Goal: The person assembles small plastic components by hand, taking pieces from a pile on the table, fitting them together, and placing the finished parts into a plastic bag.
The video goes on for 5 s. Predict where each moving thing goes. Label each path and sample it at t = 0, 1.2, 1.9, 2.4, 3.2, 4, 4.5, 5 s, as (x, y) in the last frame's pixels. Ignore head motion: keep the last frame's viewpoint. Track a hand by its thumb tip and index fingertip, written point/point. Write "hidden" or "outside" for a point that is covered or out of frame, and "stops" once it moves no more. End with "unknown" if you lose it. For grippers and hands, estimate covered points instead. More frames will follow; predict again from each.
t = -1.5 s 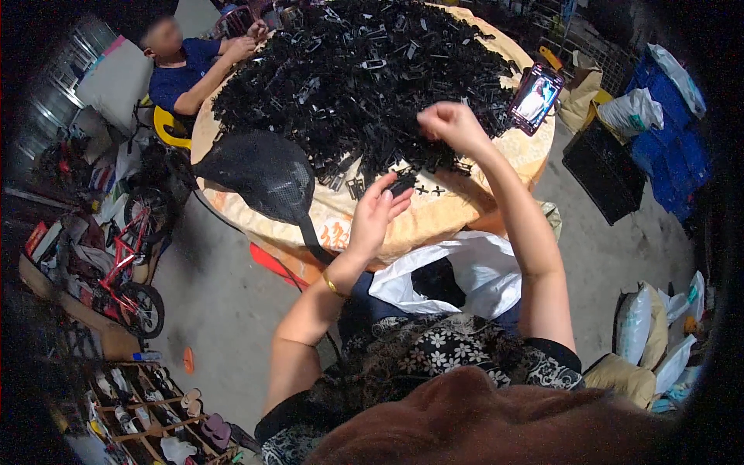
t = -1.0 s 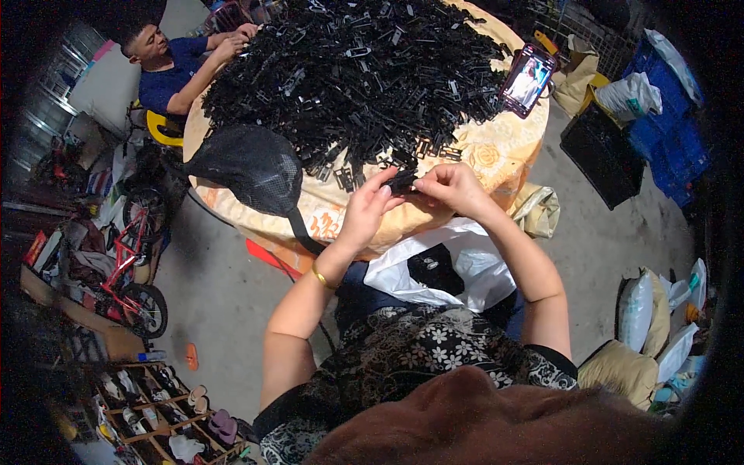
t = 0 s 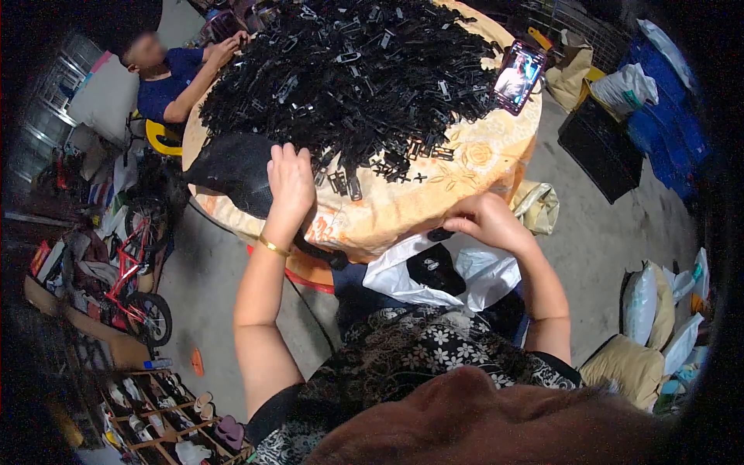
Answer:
black plastic clip: hidden (404, 193) (402, 199) (405, 198) (410, 208) hidden hidden hidden
black plastic clip: hidden hidden hidden hidden hidden hidden (372, 161) (390, 175)
left hand: (304, 164)/(305, 148) (396, 193)/(400, 179) (400, 198)/(409, 185) (388, 194)/(396, 187) (398, 206)/(403, 189) (368, 151)/(355, 144) (375, 165)/(368, 154) (392, 177)/(386, 155)
right hand: (451, 231)/(456, 221) (423, 197)/(422, 185) (425, 208)/(415, 194) (404, 154)/(412, 156) (409, 216)/(408, 196) (426, 190)/(423, 176) (417, 166)/(416, 148) (407, 175)/(407, 159)

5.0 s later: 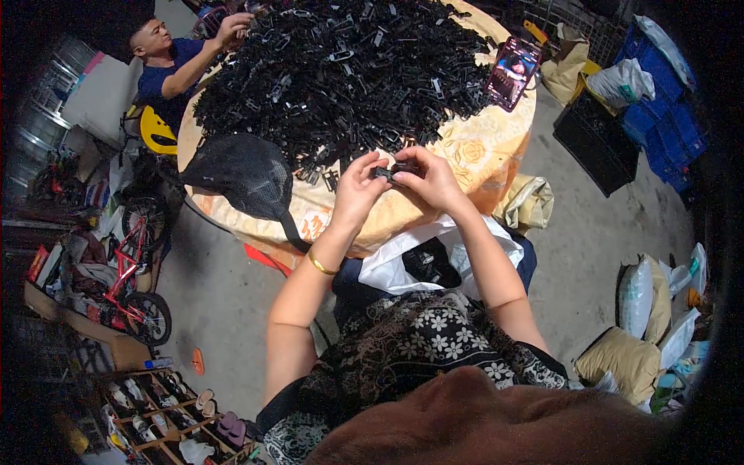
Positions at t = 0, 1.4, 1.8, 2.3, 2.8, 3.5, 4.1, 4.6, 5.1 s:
black plastic clip: (382, 173) (385, 169) (388, 177) (385, 182) (388, 183) (387, 182) (388, 189) (405, 204) hidden
left hand: (384, 175)/(378, 153) (372, 175)/(373, 160) (372, 180)/(378, 167) (382, 186)/(385, 168) (373, 179)/(377, 166) (370, 180)/(383, 171) (382, 189)/(385, 173) (399, 207)/(402, 181) (344, 148)/(335, 136)
right hand: (399, 173)/(398, 157) (398, 175)/(398, 158) (398, 184)/(399, 167) (399, 191)/(397, 173) (395, 103)/(380, 90) (400, 174)/(395, 163) (408, 188)/(396, 178) (421, 211)/(415, 204) (407, 175)/(404, 167)

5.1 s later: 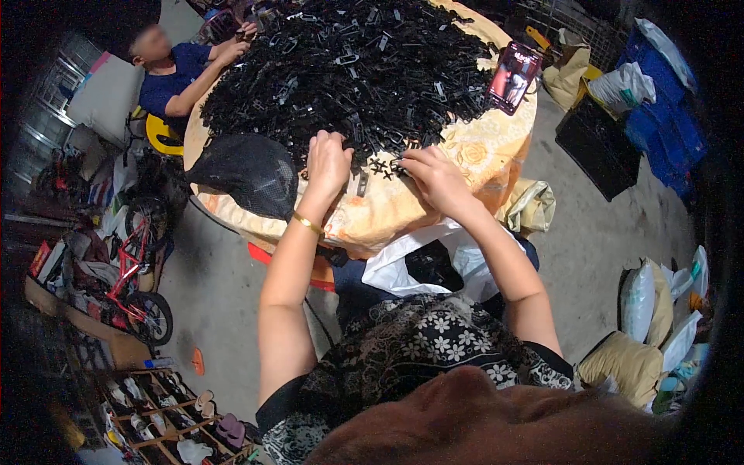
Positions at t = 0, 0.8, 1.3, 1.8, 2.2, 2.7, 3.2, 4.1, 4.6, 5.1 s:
left hand: (349, 151)/(340, 139) (386, 193)/(386, 175) (380, 187)/(385, 171) (386, 191)/(390, 178) (380, 186)/(385, 173) (374, 186)/(379, 172) (387, 196)/(383, 177) (367, 158)/(342, 162) (355, 146)/(337, 133) (380, 165)/(388, 165)
right hand: (410, 177)/(408, 169) (405, 190)/(403, 174) (401, 200)/(394, 186) (372, 91)/(377, 86) (387, 84)/(385, 73) (405, 189)/(408, 187) (401, 203)/(404, 196) (424, 161)/(438, 151) (424, 139)/(435, 130) (415, 182)/(411, 170)

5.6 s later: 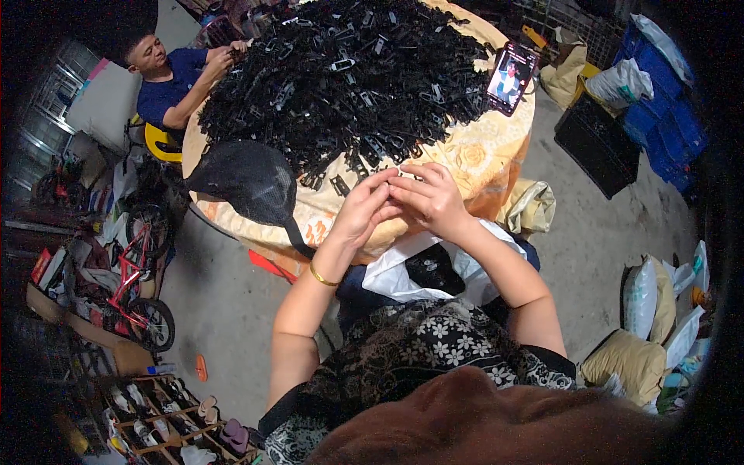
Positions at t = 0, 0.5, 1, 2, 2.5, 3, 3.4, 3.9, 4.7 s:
black plastic clip: (393, 186) (401, 193) (393, 181) (399, 202) (439, 239) hidden hidden hidden hidden
black plastic clip: hidden hidden hidden hidden hidden hidden (380, 155) (393, 187) (388, 195)
left hand: (384, 181)/(397, 172) (398, 194)/(402, 181) (379, 183)/(386, 169) (395, 204)/(393, 173) (349, 163)/(343, 156) (332, 158)/(325, 151) (371, 159)/(361, 140) (382, 173)/(387, 161) (388, 196)/(390, 176)
right hand: (403, 204)/(396, 187) (393, 76)/(382, 66) (399, 159)/(390, 145) (417, 206)/(411, 194) (446, 230)/(444, 220) (366, 194)/(355, 183) (399, 164)/(396, 143) (409, 200)/(407, 182) (401, 205)/(399, 192)

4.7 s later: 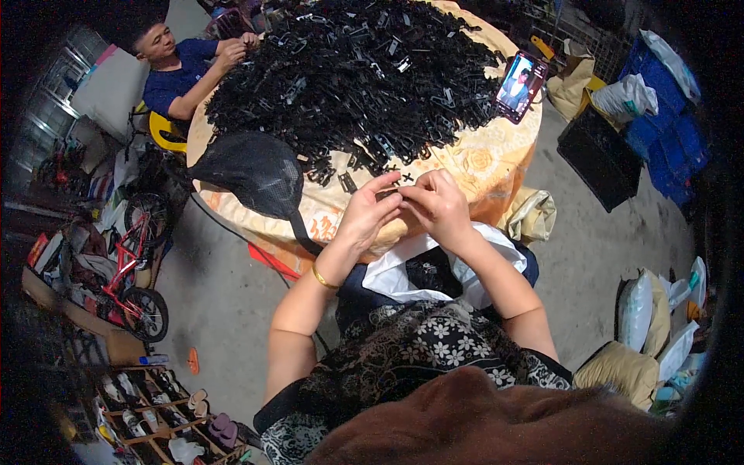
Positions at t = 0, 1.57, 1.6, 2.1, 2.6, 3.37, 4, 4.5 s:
black plastic clip: (395, 193) (394, 180) (394, 180) (392, 190) (422, 229) hidden hidden hidden
left hand: (395, 194)/(397, 175) (383, 186)/(386, 168) (383, 186)/(385, 168) (391, 195)/(386, 171) (351, 167)/(345, 152) (319, 132)/(291, 124) (360, 97)/(335, 99) (335, 151)/(337, 142)
right hand: (408, 204)/(407, 190) (411, 172)/(410, 186) (411, 172)/(409, 186) (405, 187)/(411, 183) (438, 223)/(446, 220) (417, 234)/(419, 227) (359, 195)/(366, 179) (384, 177)/(385, 166)

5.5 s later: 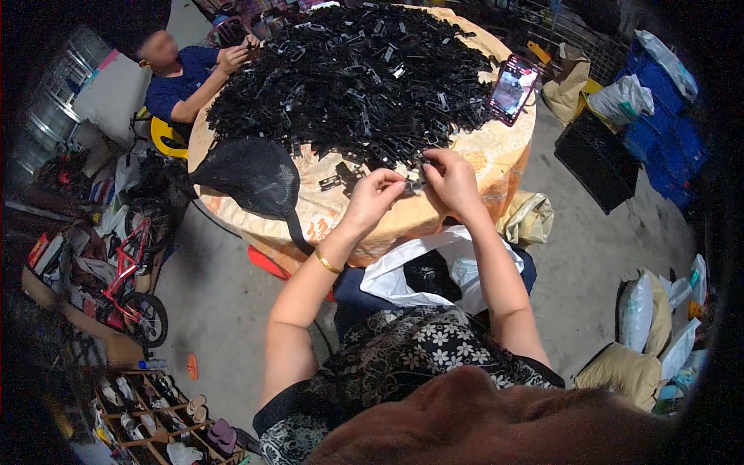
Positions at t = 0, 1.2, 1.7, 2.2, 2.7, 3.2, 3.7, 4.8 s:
black plastic clip: (413, 185) (405, 190) (399, 189) (389, 188) (398, 190) (406, 185) (394, 188) hidden
left hand: (402, 186)/(404, 178) (396, 185)/(403, 181) (394, 184)/(404, 180) (382, 180)/(396, 175) (404, 193)/(408, 187) (388, 184)/(397, 173) (393, 189)/(395, 174) (375, 186)/(358, 157)
right hand: (428, 165)/(429, 155) (415, 197)/(410, 183) (413, 206)/(403, 188) (397, 194)/(394, 181) (357, 154)/(364, 152) (417, 194)/(409, 175) (412, 202)/(404, 186) (437, 195)/(442, 182)

